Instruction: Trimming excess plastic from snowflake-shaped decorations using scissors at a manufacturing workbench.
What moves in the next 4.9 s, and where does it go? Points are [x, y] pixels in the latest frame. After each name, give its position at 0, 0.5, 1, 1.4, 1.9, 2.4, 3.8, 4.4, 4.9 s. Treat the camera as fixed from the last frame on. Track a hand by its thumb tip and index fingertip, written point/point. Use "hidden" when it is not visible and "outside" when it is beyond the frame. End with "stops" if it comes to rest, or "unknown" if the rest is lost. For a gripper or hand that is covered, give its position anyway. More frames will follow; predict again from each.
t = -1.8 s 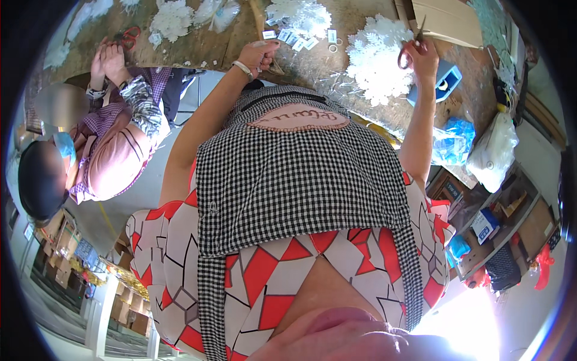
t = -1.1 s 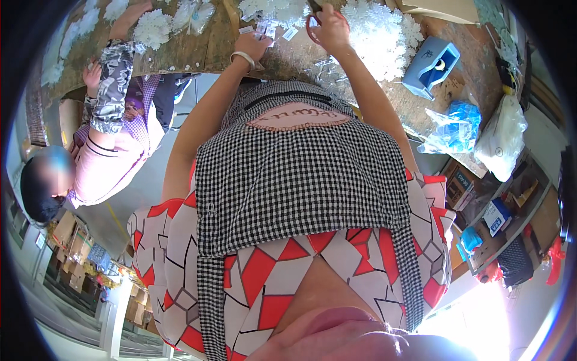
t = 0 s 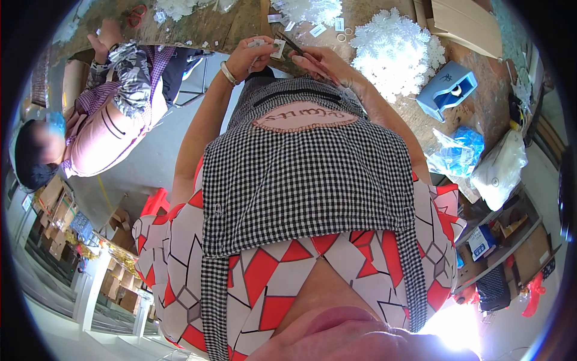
red-handled scissors: [305, 56] [294, 64] [322, 6] [333, 6] outside [276, 20] outside outside outside
bunch of small white paper tags: [258, 52] [251, 65] [266, 65] [267, 66] [267, 53] [268, 42] [228, 67] [231, 70] [225, 39]
left hand: [272, 47]/[274, 45] [263, 61]/[265, 59] [269, 58]/[276, 58] [276, 55]/[288, 53] [282, 41]/[274, 52] [288, 50]/[287, 49] [239, 71]/[246, 67] [243, 60]/[248, 57] [242, 22]/[247, 21]
right hand: [296, 59]/[293, 59] [287, 69]/[303, 72] [309, 5]/outside outside outside [267, 34]/[265, 19] outside outside outside

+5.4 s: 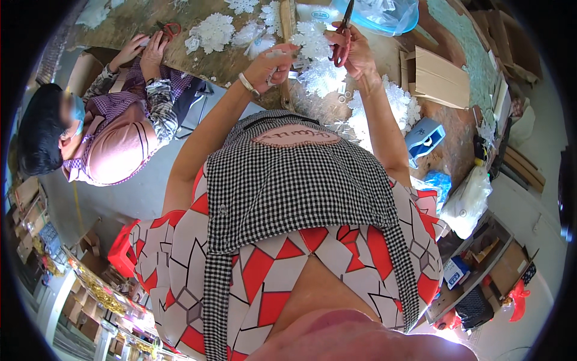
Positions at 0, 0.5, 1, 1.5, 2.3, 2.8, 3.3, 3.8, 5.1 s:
red-handled scissors: [343, 38] [327, 55] [350, 78] [375, 104] [339, 48] [352, 51] [357, 55] [358, 62] [345, 83]
bunch of small white paper tags: [274, 67] [259, 87] [253, 90] [256, 95] [254, 96] [252, 99] [252, 95] [246, 88] [260, 93]
white plastic snowflake: [312, 39] [299, 44] [322, 64] [364, 99] hidden hidden hidden hidden hidden
left hand: [291, 59]/[298, 51] [277, 72]/[280, 74] [272, 82]/[277, 78] [276, 83]/[277, 83] [273, 83]/[274, 83] [274, 84]/[275, 86] [273, 83]/[273, 83] [268, 73]/[268, 73] [281, 91]/[282, 93]
right hand: [328, 35]/[332, 26] [319, 44]/[327, 38] [348, 64]/[350, 58] [369, 95]/[379, 90] [329, 38]/[340, 36] [330, 35]/[335, 33] [319, 38]/[328, 33] [356, 41]/[347, 36] [335, 68]/[345, 65]

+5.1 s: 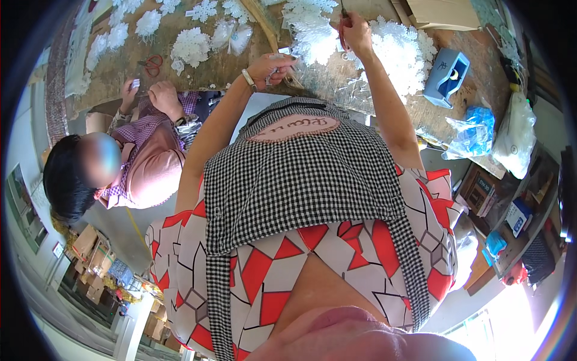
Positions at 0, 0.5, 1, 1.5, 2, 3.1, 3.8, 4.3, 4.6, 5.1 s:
red-handled scissors: [343, 27] [315, 75] [323, 83] [344, 88] stops
bunch of small white paper tags: [273, 70] [276, 71] [278, 79] [273, 103] [269, 102] [268, 118] [269, 98] [271, 92] [272, 93] [270, 34]
white plastic snowflake: hidden hidden hidden hidden hidden hidden [371, 42] [372, 40] [399, 28] [394, 19]
left hand: [293, 61]/[295, 62] [294, 69]/[295, 71] [293, 78]/[292, 80] [287, 89]/[286, 100] [279, 90]/[279, 99] [273, 99]/[274, 107] [275, 78]/[275, 87] [275, 71]/[276, 82] [279, 69]/[280, 79] [275, 7]/[276, 19]
right hand: [334, 22]/[343, 16] [316, 75]/[307, 78] [316, 87]/[315, 86] [342, 76]/[341, 73] [345, 51]/[348, 53] [344, 37]/[349, 28] [399, 61]/[403, 40] [371, 40]/[374, 28] [404, 30]/[407, 37] [404, 21]/[399, 18]

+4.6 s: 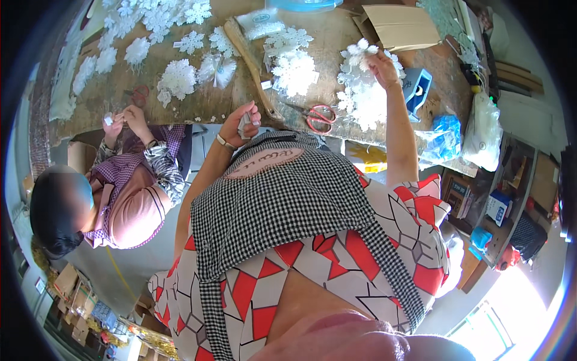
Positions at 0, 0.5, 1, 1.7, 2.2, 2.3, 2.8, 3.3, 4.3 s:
red-handled scissors: [315, 116] [315, 116] [315, 116] [315, 116] [315, 116] [315, 116] [302, 117] [297, 114] [300, 103]
bunch of small white paper tags: [244, 125] [243, 66] [242, 118] [246, 132] [247, 132] [248, 131] [234, 120] [254, 65] [230, 88]
white plastic snowflake: [361, 54] [356, 45] [334, 54] [354, 60] hidden hidden hidden hidden hidden
left hand: [251, 101]/[251, 111] [249, 40]/[249, 50] [250, 96]/[257, 96] [258, 114]/[267, 112] [259, 114]/[268, 113] [259, 115]/[267, 113] [245, 97]/[249, 97] [258, 55]/[250, 61] [242, 67]/[236, 72]
right hand: [365, 55]/[368, 61] [365, 47]/[361, 44] [347, 50]/[345, 55] [354, 80]/[352, 76] [336, 77]/[337, 73] [337, 67]/[338, 64] [310, 105]/[315, 99] [316, 125]/[307, 107] [305, 78]/[306, 81]

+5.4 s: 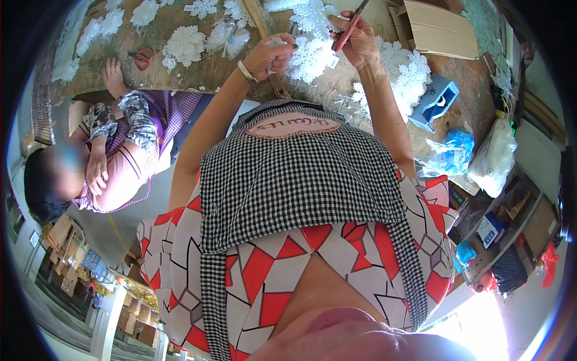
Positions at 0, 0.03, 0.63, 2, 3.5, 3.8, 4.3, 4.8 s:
red-handled scissors: [348, 29] [348, 29] [348, 22] [317, 75] [336, 30] [416, 60] [371, 61] [308, 38]
bunch of small white paper tags: [274, 54] [274, 51] [276, 65] [272, 80] [261, 70] [272, 26] [271, 21] [266, 31]
white plastic snowflake: [313, 17] [313, 17] [314, 18] hidden [311, 23] [387, 57] hidden hidden
left hand: [293, 50]/[297, 46] [291, 46]/[293, 40] [295, 64]/[294, 68] [285, 78]/[277, 82] [276, 51]/[278, 53] [287, 30]/[280, 21] [280, 25]/[275, 27] [278, 35]/[273, 31]
right hand: [337, 22]/[342, 16] [336, 22]/[341, 16] [337, 15]/[345, 10] [316, 83]/[314, 74] [326, 30]/[333, 25] [406, 61]/[414, 58] [354, 60]/[349, 53] [292, 38]/[295, 54]

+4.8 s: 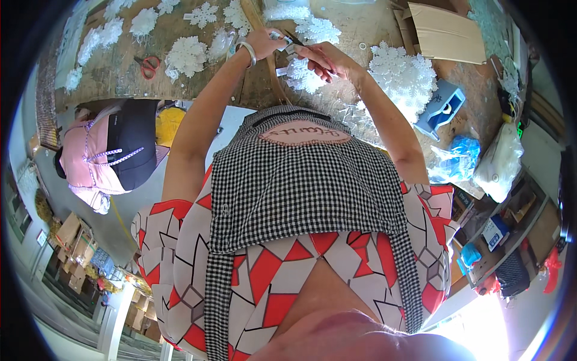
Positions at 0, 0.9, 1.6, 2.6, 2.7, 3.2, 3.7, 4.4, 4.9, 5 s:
red-handled scissors: [314, 54] [335, 30] [361, 63] [208, 36] [201, 36] [192, 22] [199, 24] [234, 17] [293, 70] [306, 75]
bunch of small white paper tags: [276, 38] [250, 62] hidden [163, 31] [161, 32] [162, 23] [157, 21] [186, 31] [270, 80] [284, 84]
left hand: [288, 42]/[282, 38] [255, 43]/[255, 54] [184, 26]/[184, 24] [177, 17]/[176, 24] [174, 18]/[173, 25] [172, 24]/[165, 30] [166, 19]/[161, 27] [190, 35]/[198, 33] [285, 70]/[290, 70] [300, 75]/[305, 75]
right hand: [301, 47]/[304, 62] [323, 31]/[335, 21] [345, 58]/[358, 52] [206, 29]/[200, 44] [200, 24]/[191, 43] [193, 14]/[184, 27] [191, 27]/[188, 27] [212, 24]/[218, 15] [281, 72]/[283, 59] [295, 77]/[298, 64]

